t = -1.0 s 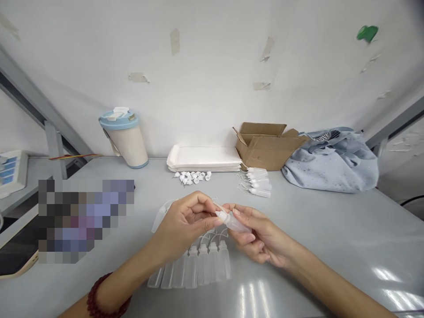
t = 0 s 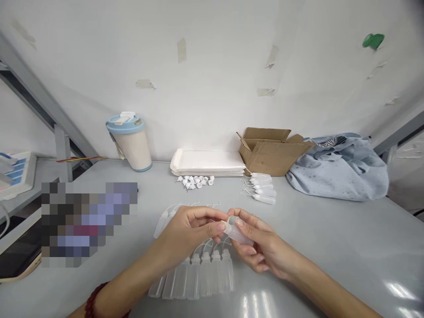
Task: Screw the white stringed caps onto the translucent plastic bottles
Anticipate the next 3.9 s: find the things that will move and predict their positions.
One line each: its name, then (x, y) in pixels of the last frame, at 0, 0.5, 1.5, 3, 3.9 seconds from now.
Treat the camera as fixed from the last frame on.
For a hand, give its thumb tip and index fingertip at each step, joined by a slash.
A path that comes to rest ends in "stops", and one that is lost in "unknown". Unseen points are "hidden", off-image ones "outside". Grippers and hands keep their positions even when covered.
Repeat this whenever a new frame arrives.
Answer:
left hand: (226, 223)/(230, 223) (227, 228)/(231, 237) (225, 229)/(227, 231) (228, 234)/(221, 236) (223, 230)/(210, 251)
right hand: (234, 216)/(230, 222) (238, 213)/(223, 212) (236, 225)/(230, 228) (239, 218)/(231, 228) (235, 212)/(242, 238)

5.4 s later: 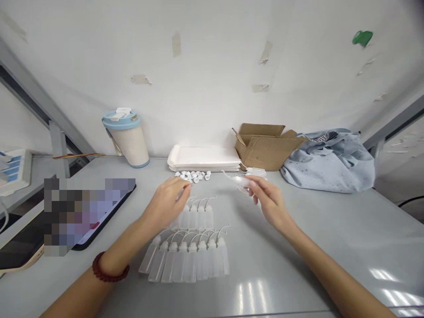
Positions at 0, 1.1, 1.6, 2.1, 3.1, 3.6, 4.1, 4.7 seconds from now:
translucent plastic bottle: (244, 184) (263, 178) hidden hidden hidden hidden hidden hidden
translucent plastic bottle: (223, 259) (223, 259) (222, 259) (236, 243) (225, 222) (228, 219) (229, 222) (231, 228)
white bottle cap: hidden hidden (178, 175) (206, 202) (215, 211) (217, 211) (217, 214) (216, 223)
left hand: (189, 186)/(192, 192) (178, 177)/(184, 176) (179, 178)/(182, 175) (204, 202)/(208, 202) (217, 211)/(220, 216) (217, 213)/(225, 212) (217, 216)/(223, 216) (217, 214)/(208, 238)
right hand: (252, 183)/(243, 179) (261, 179)/(259, 177) (228, 242)/(222, 246) (233, 247)/(229, 254) (235, 231)/(221, 240) (229, 212)/(227, 222) (230, 212)/(228, 219) (227, 227)/(224, 224)

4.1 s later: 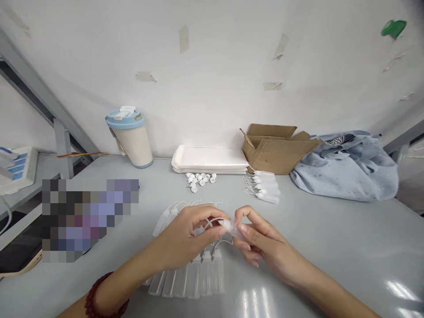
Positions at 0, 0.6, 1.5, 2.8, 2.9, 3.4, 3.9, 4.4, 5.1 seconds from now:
translucent plastic bottle: (238, 233) (239, 238) (241, 226) (241, 233) (241, 233) (242, 235) (240, 224) (271, 186) (269, 185)
white bottle cap: (225, 224) (224, 233) (224, 227) (231, 240) (231, 240) (229, 239) (229, 229) (263, 185) hidden
left hand: (226, 227)/(232, 227) (225, 223)/(215, 250) (225, 222)/(218, 248) (224, 247)/(223, 258) (227, 245)/(224, 252) (232, 242)/(213, 266) (225, 234)/(227, 234) (188, 192)/(198, 188) (190, 195)/(199, 194)
right hand: (240, 223)/(238, 230) (237, 240)/(233, 235) (238, 227)/(236, 227) (239, 226)/(239, 239) (240, 223)/(241, 236) (240, 231)/(242, 240) (239, 216)/(243, 229) (269, 190)/(273, 188) (272, 192)/(271, 192)

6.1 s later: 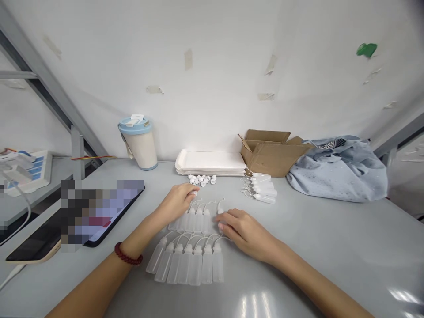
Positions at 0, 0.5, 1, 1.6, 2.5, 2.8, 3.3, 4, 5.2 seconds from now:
translucent plastic bottle: (221, 218) (231, 212) (231, 224) (233, 221) (233, 223) (234, 224) (233, 223) (235, 224) (234, 220)
white bottle cap: (195, 192) (215, 203) (219, 213) (220, 211) (222, 214) stops
left hand: (195, 192)/(201, 191) (218, 205)/(216, 203) (219, 206)/(219, 215) (221, 211)/(221, 211) (224, 213)/(221, 215) (224, 216)/(222, 207) (224, 209)/(224, 221) (224, 217)/(228, 218) (224, 220)/(227, 221)
right hand: (222, 224)/(216, 228) (231, 223)/(229, 217) (233, 222)/(235, 226) (233, 213)/(235, 219) (233, 214)/(235, 222) (233, 212)/(235, 221) (234, 212)/(236, 220) (234, 209)/(237, 220) (233, 211)/(232, 228)

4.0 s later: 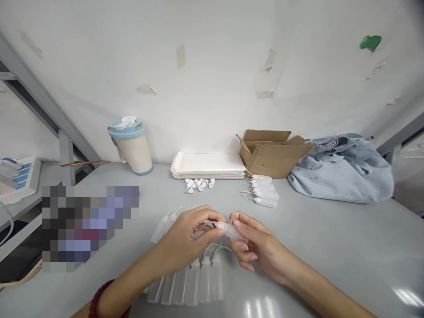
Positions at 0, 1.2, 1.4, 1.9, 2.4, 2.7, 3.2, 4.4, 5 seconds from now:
translucent plastic bottle: (235, 232) (234, 228) (235, 227) (237, 228) (238, 226) (236, 227) (236, 222) (267, 187) hidden
white bottle cap: (221, 226) (220, 226) (221, 226) (224, 227) (223, 228) (226, 230) (223, 223) (256, 184) hidden
left hand: (222, 227)/(227, 228) (223, 230)/(227, 231) (223, 224)/(225, 235) (224, 230)/(224, 238) (222, 229)/(226, 237) (224, 238)/(227, 241) (223, 227)/(221, 236) (191, 197)/(196, 194) (193, 198)/(198, 200)
right hand: (234, 218)/(237, 229) (232, 219)/(232, 238) (231, 224)/(225, 228) (238, 219)/(232, 235) (239, 226)/(230, 223) (236, 214)/(240, 232) (236, 221)/(228, 221) (268, 185)/(263, 181) (231, 292)/(216, 296)

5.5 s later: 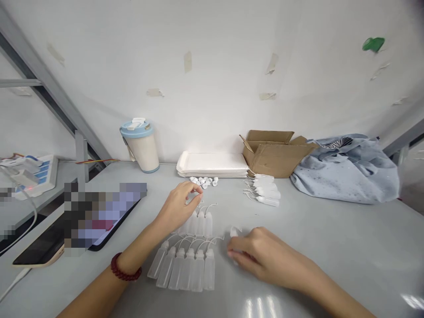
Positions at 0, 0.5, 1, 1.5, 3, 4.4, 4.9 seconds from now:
translucent plastic bottle: (235, 246) (233, 224) (235, 230) (237, 227) (236, 222) (240, 227) (240, 229)
white bottle cap: (199, 191) (222, 212) (224, 220) (224, 219) (222, 220) (226, 226) (228, 229)
left hand: (200, 195)/(201, 196) (224, 214)/(222, 215) (224, 218)/(227, 223) (226, 216)/(225, 228) (224, 212)/(220, 231) (229, 225)/(221, 248) (229, 234)/(227, 239)
right hand: (234, 251)/(239, 264) (235, 235)/(231, 241) (240, 233)/(242, 239) (239, 223)/(243, 227) (235, 225)/(229, 218) (236, 228)/(228, 231) (233, 219)/(252, 237)

